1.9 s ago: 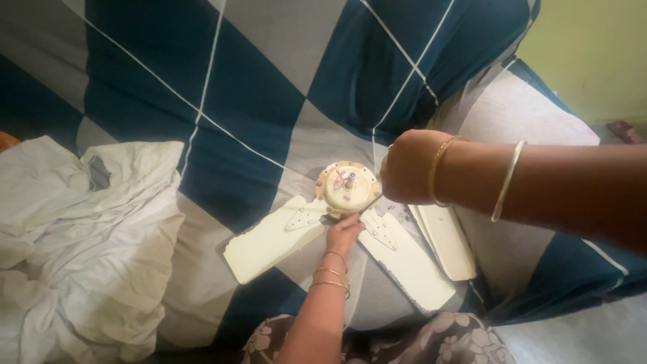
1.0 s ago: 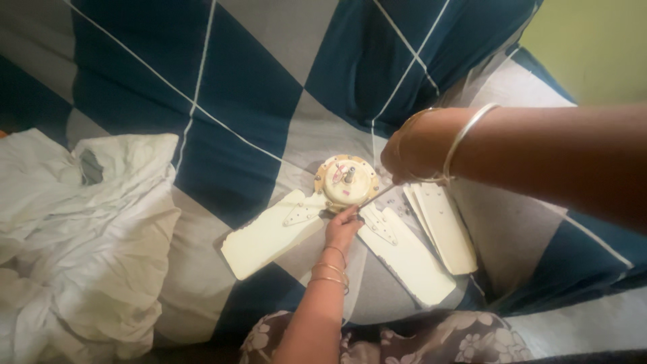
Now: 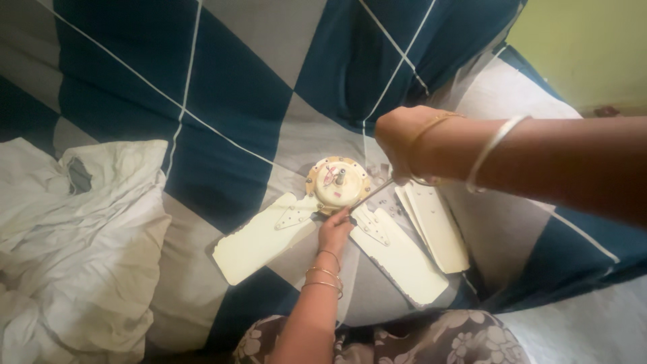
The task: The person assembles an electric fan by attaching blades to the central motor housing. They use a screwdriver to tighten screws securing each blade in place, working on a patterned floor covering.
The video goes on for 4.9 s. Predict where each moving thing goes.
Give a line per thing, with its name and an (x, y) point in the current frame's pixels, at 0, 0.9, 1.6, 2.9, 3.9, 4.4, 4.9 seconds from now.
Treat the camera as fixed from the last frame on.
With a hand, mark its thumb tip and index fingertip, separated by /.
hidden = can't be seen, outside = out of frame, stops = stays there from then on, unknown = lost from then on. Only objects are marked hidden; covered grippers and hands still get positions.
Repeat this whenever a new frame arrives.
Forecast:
green-handled screwdriver: (388, 183) (400, 183) (393, 178) (371, 192) (374, 189) (371, 194) (393, 187)
right hand: (402, 181)/(410, 163) (414, 188)/(423, 164) (420, 180)/(425, 165) (424, 182)/(413, 167) (413, 184)/(416, 167) (411, 185)/(391, 170) (407, 179)/(425, 180)

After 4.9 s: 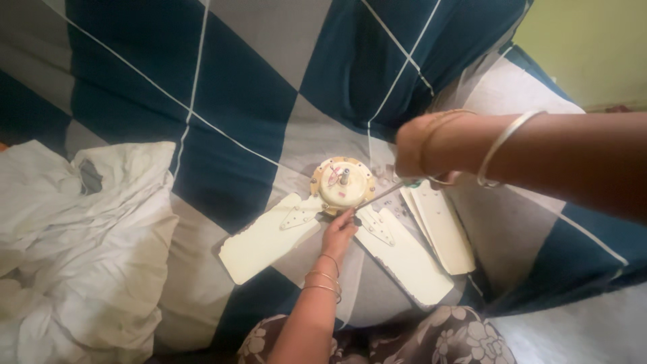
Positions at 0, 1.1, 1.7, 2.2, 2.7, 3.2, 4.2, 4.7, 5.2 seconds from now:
green-handled screwdriver: (396, 186) (405, 186) (386, 196) (380, 200) (390, 207) (381, 191) (438, 198) (380, 183) (385, 180)
left hand: (356, 228)/(353, 210) (357, 233)/(353, 216) (365, 237)/(360, 224) (364, 236)/(361, 224) (364, 237)/(361, 224) (363, 235)/(361, 223) (358, 233)/(352, 221) (355, 227)/(349, 218) (352, 205)/(328, 176)
right hand: (411, 178)/(429, 179) (445, 178)/(438, 164) (434, 183)/(425, 167) (433, 190)/(421, 177) (432, 209)/(435, 197) (403, 183)/(403, 173) (454, 229)/(454, 209) (397, 220)/(392, 206) (352, 251)/(371, 196)

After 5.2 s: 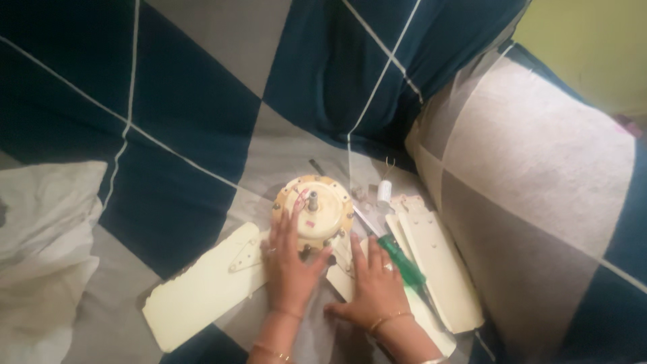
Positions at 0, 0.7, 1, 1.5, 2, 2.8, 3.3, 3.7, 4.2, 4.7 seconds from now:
fan motor with attached blades: (313, 212) (318, 211) (309, 210) (313, 217) (307, 218) (307, 223) (305, 225) (304, 224) (305, 226) (300, 228)
cream fan blade: (441, 261) (441, 261) (441, 261) (441, 261) (441, 261) (429, 250) (433, 239) (395, 297) (388, 304) (374, 313)
left hand: (329, 245)/(296, 208) (319, 240)/(309, 211) (306, 246)/(300, 215) (306, 269)/(280, 225) (276, 256)/(277, 221) (309, 253)/(291, 205) (311, 249)/(321, 241) (323, 258)/(334, 270) (326, 258)/(335, 274) (321, 260)/(327, 278)
right hand: (331, 309)/(357, 231) (323, 307)/(350, 249) (298, 296)/(301, 250) (342, 249)/(349, 214) (343, 252)/(340, 233) (405, 244)/(424, 226) (456, 214)/(457, 208) (403, 263)/(395, 258) (392, 276)/(393, 265) (337, 315)/(366, 249)

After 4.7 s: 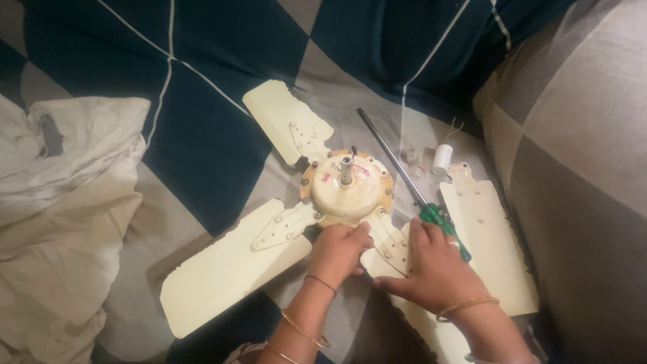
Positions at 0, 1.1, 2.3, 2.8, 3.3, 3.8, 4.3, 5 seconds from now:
green-handled screwdriver: (414, 189) (414, 189) (414, 189) (414, 189) (414, 189) (414, 189) (426, 195) (468, 178)
left hand: (367, 225)/(371, 244) (328, 223)/(327, 229) (282, 190)/(264, 192) (373, 233)/(359, 248) (371, 228)/(361, 238) stops
right hand: (379, 285)/(419, 219) (375, 276)/(420, 214) (371, 281)/(413, 213) (378, 282)/(412, 213) (369, 281)/(413, 212) (385, 263)/(422, 208) (440, 238)/(448, 212) (473, 218)/(474, 204)

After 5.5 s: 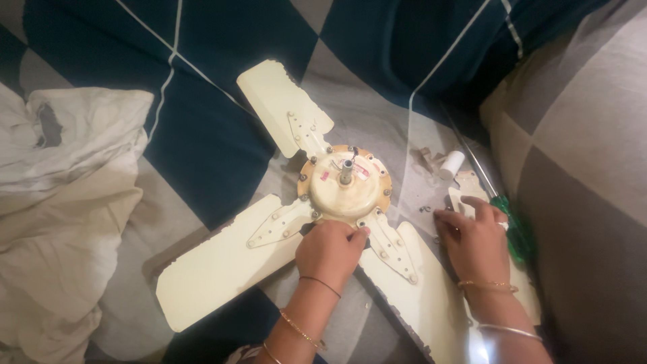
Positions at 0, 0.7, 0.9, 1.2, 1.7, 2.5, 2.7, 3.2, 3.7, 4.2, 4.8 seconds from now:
cream fan blade: (419, 288) (405, 287) (403, 288) (404, 288) (405, 287) (422, 288) (422, 288) (423, 288) (422, 288) (410, 290) (405, 290)
small metal washer: (437, 212) (385, 209) (379, 209) (379, 209) (382, 211) (380, 212) (380, 212) (380, 212) (380, 212) hidden hidden
small dark screw: hidden hidden hidden hidden hidden hidden (456, 225) (455, 225) (447, 215) (381, 211) (381, 211)
right hand: (440, 223)/(438, 214) (388, 219)/(391, 209) (386, 220)/(385, 211) (385, 220)/(385, 213) (388, 218)/(390, 205) (465, 238)/(473, 212) (468, 242)/(462, 222) (460, 234)/(458, 228) (445, 224)/(447, 213) (387, 216)/(386, 202) (387, 221)/(383, 205)

